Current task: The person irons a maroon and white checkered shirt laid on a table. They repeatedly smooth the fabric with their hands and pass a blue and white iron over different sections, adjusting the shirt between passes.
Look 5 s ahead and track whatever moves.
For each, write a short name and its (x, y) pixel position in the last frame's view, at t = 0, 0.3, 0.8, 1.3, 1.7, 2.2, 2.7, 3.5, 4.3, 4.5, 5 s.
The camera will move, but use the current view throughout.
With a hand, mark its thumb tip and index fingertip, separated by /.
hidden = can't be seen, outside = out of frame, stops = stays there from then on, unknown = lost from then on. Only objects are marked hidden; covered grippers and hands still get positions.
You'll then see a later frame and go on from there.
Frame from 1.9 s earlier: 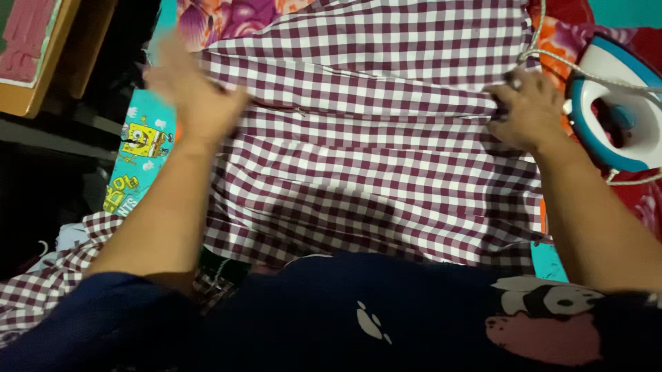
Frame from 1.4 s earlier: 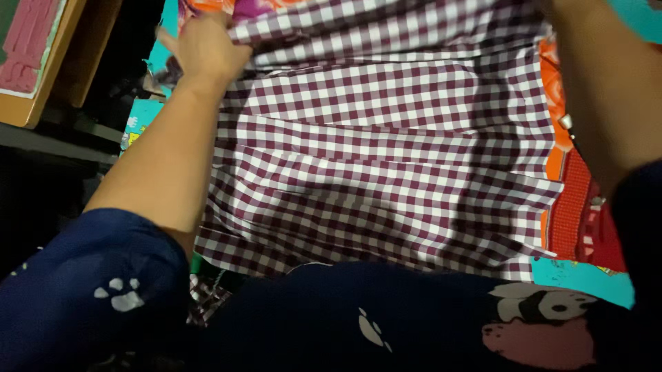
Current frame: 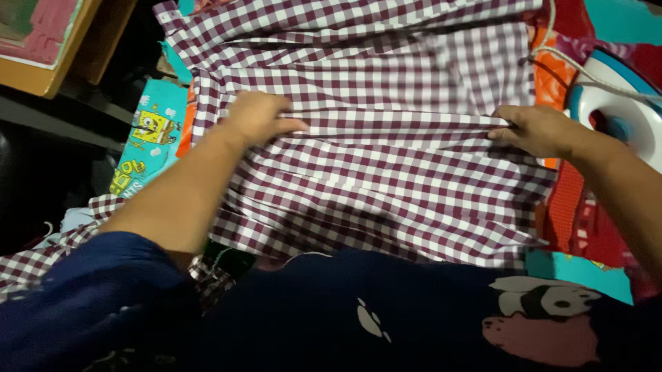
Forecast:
left hand: (305, 129)/(284, 116) (257, 116)/(229, 113) (280, 97)/(263, 75) (292, 98)/(279, 98) (292, 101)/(279, 101) (288, 100)/(271, 102) (256, 98)/(236, 92) (238, 83)/(225, 80) (307, 68)/(297, 66) (288, 73)/(270, 76) (260, 53)/(242, 43)
right hand: (491, 137)/(502, 132) (497, 128)/(514, 105) (511, 85)/(506, 62) (518, 97)/(526, 67) (513, 84)/(528, 79) (550, 87)/(540, 86) (538, 106)/(549, 102) (473, 90)/(478, 66) (476, 25)/(482, 19) (499, 45)/(509, 39) outside

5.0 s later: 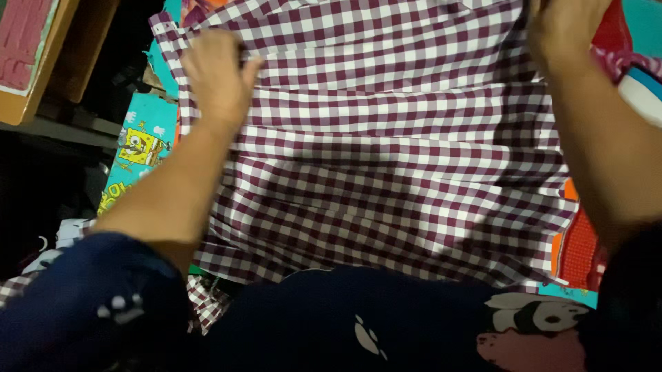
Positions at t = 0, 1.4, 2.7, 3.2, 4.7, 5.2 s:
maroon and white checkered pleated garment: (372, 124) (372, 123) (365, 127) (368, 129) (370, 126) (365, 135)
left hand: (265, 65)/(248, 56) (269, 90)/(240, 83) (300, 120)/(275, 118) (298, 123)/(277, 120) (312, 100)/(298, 68) (339, 118)/(330, 83)
right hand: outside (534, 78)/(537, 43) (509, 125)/(527, 125) (357, 128)/(356, 102) (535, 96)/(561, 71) (555, 86)/(580, 59)

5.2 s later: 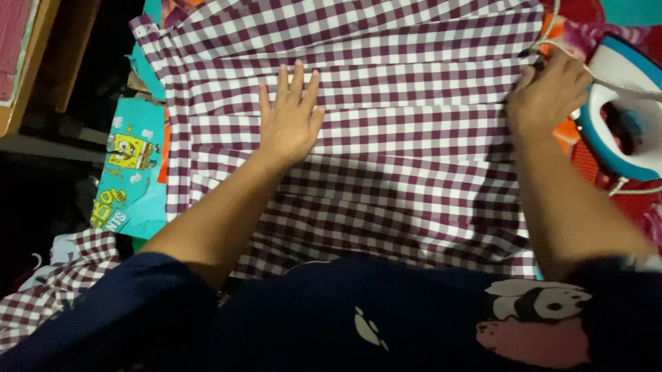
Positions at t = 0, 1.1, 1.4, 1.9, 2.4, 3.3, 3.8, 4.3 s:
maroon and white checkered pleated garment: (352, 124) (339, 126) (328, 123) (322, 120) (306, 119) stops
blue and white iron: (626, 112) (626, 112) (626, 112) (626, 112) (580, 87) (491, 81) (475, 115) (430, 102)
left hand: (324, 106)/(315, 71) (369, 138)/(353, 136) (297, 123)/(275, 131) (350, 130)/(344, 98) (352, 135)/(340, 102) (358, 139)/(346, 107) (358, 140)/(346, 107) (349, 141)/(335, 106)
right hand: (536, 72)/(559, 44) (478, 140)/(481, 141) (476, 133)/(480, 128) (387, 137)/(403, 131) (535, 121)/(545, 98) (528, 77)/(524, 35) (504, 110)/(492, 77) (465, 90)/(449, 76)

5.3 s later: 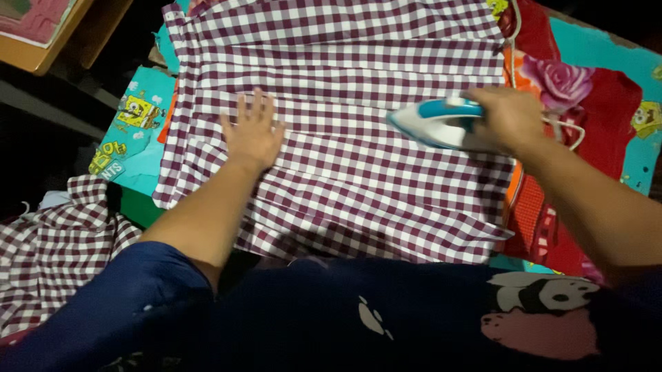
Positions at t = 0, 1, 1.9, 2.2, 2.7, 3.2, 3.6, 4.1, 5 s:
maroon and white checkered pleated garment: (341, 119) (328, 127) (319, 126) (321, 123) (323, 124) (329, 122) (324, 119) (329, 125) (336, 117)
blue and white iron: (453, 126) (357, 135) (261, 135) (230, 128) (234, 132) (248, 127) (310, 128) (265, 139) (343, 134)
left hand: (282, 122)/(270, 96) (181, 99)/(171, 111) (173, 106)/(164, 111) (170, 105)/(163, 110) (168, 104)/(163, 111) (168, 105)/(160, 112) (165, 103)/(158, 110) (167, 105)/(160, 113) (184, 105)/(163, 105)
right hand: (458, 125)/(464, 101) (372, 132)/(352, 102) (280, 122)/(256, 103) (245, 114)/(218, 83) (254, 117)/(226, 88) (266, 118)/(237, 86) (326, 121)/(309, 93) (285, 129)/(256, 101) (359, 128)/(339, 102)

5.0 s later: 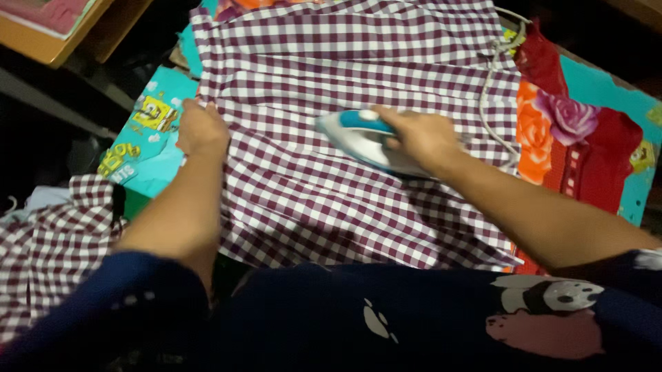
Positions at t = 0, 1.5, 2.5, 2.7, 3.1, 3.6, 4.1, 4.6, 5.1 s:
maroon and white checkered pleated garment: (362, 126) (348, 128) (353, 127) (358, 127) (376, 127) (381, 124) (383, 124) stops
blue and white iron: (374, 143) (464, 143) (429, 145) (442, 144) (404, 136) (390, 135) (377, 136) (417, 145) (349, 138)
left hand: (215, 106)/(195, 105) (303, 122)/(275, 99) (302, 110)/(291, 115) (300, 109)/(285, 115) (286, 102)/(266, 106) (285, 99)/(268, 105) (282, 98)/(266, 104) (264, 111)/(256, 109) (241, 96)/(216, 98)
right hand: (387, 137)/(370, 111) (484, 156)/(466, 116) (426, 146)/(441, 137) (443, 138)/(456, 122) (399, 126)/(411, 111) (381, 129)/(395, 113) (369, 128)/(387, 119) (412, 140)/(427, 124) (338, 138)/(348, 115)

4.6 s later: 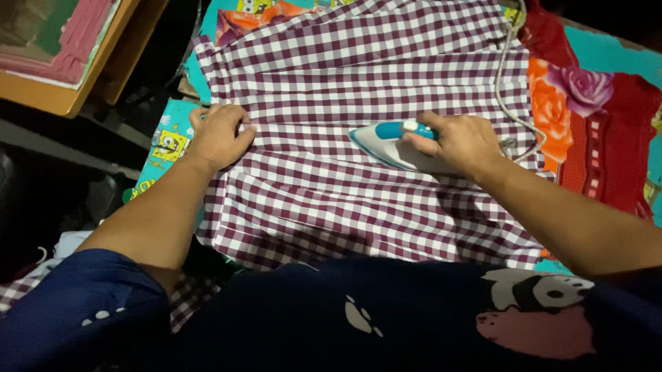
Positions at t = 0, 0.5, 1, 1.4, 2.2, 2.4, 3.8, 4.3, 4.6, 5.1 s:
maroon and white checkered pleated garment: (372, 132) (373, 134) (371, 129) (373, 127) (376, 140) (376, 140) (361, 134) (361, 136) (370, 138) (357, 136)
blue and white iron: (409, 148) (338, 147) (313, 145) (281, 134) (457, 140) (452, 143) (488, 112) (425, 111) (481, 114) (419, 116)
left hand: (253, 128)/(246, 126) (231, 114)/(208, 119) (207, 109)/(204, 117) (209, 108)/(205, 116) (273, 111)/(256, 96) (370, 154)/(367, 127) (394, 156)/(392, 154) (349, 148)/(338, 146) (324, 150)/(315, 144) (278, 126)/(264, 131)
right hand: (401, 143)/(417, 125) (326, 148)/(336, 125) (302, 152)/(311, 134) (273, 136)/(287, 115) (469, 146)/(469, 119) (460, 146)/(461, 116) (505, 113)/(502, 85) (444, 112)/(441, 94) (498, 116)/(501, 93) (430, 117)/(434, 101)

